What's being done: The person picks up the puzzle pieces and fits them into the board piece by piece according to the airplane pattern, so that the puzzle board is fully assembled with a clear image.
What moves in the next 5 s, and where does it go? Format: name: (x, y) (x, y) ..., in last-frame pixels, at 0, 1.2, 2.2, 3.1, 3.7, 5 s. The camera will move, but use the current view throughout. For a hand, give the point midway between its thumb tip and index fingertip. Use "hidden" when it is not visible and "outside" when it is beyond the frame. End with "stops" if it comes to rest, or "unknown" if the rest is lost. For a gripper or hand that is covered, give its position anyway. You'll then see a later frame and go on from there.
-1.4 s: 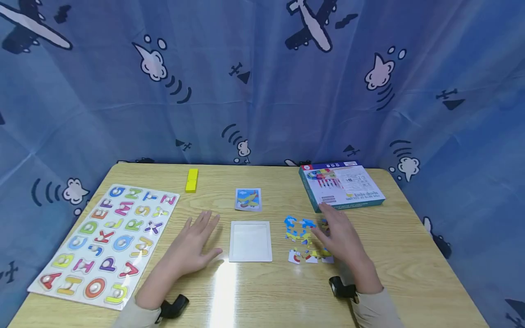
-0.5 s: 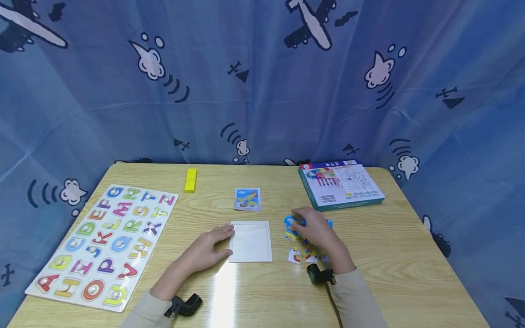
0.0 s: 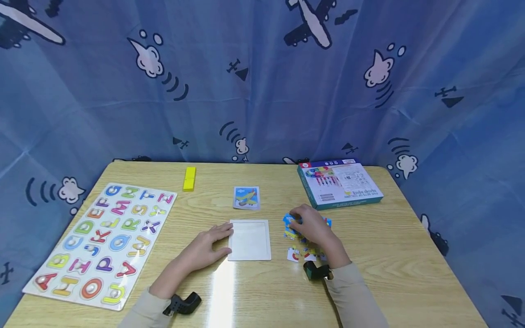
blue puzzle piece with white cloud: (288, 220) (285, 218) (250, 220) (236, 228) stops
right hand: (298, 218) (295, 216) (260, 217) (247, 225) (247, 225) (251, 222)

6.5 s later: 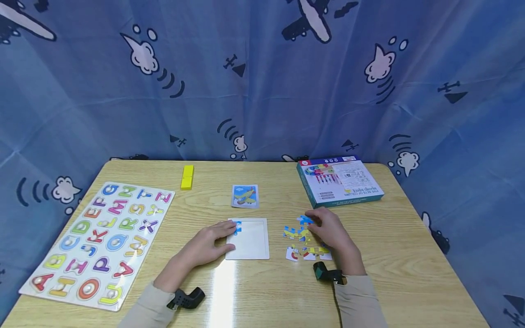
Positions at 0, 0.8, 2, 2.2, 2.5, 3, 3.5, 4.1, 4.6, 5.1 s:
blue sky puzzle piece: (306, 220) (301, 218) (269, 223) (262, 224) (252, 224) stops
right hand: (315, 218) (310, 217) (278, 221) (270, 223) (260, 223) (256, 224) (255, 224) (256, 225) (256, 225) (267, 217)

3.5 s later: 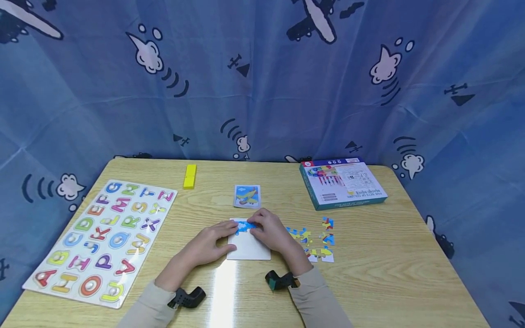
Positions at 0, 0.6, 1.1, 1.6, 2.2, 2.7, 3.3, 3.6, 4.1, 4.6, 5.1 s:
blue puzzle piece with red and yellow tail: (328, 223) (328, 223) (328, 223) (328, 223) (328, 223) (328, 222) (328, 222) (329, 223) (327, 221) (313, 221) (288, 225)
right hand: (257, 224) (257, 225) (257, 225) (269, 218) (321, 215) (339, 218) (337, 221) (338, 222) (336, 219) (321, 219) (296, 223)

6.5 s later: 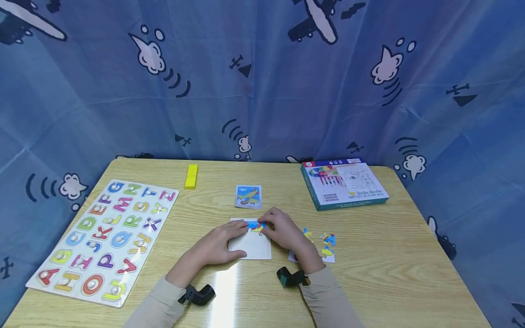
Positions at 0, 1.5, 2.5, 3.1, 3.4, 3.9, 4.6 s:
blue and yellow puzzle piece with airplane wing: hidden hidden (292, 233) (293, 234) (292, 235) (286, 231) (254, 235)
right hand: (268, 225) (273, 220) (302, 232) (302, 235) (301, 235) (295, 231) (264, 233)

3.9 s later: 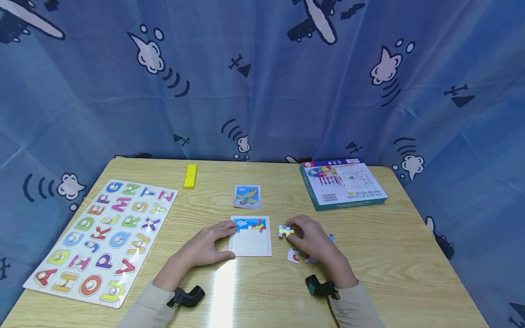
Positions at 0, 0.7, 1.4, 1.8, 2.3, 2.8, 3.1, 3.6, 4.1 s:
blue and yellow puzzle piece with airplane wing: (285, 231) (254, 235) (240, 234) stops
right hand: (294, 231) (263, 233) (249, 234) (248, 233) (248, 232) (249, 234) (249, 233) (249, 232) (269, 226)

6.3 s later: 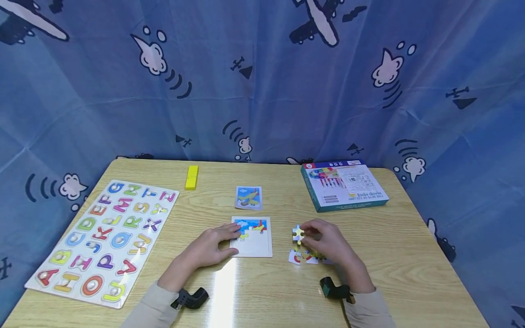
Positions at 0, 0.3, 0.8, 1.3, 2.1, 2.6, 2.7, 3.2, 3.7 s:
yellow puzzle piece with airplane body: (298, 234) (289, 234) (267, 233) (252, 235) stops
right hand: (309, 234) (299, 234) (278, 232) (262, 231) (261, 234) (261, 234) (261, 235) (261, 236) (268, 229)

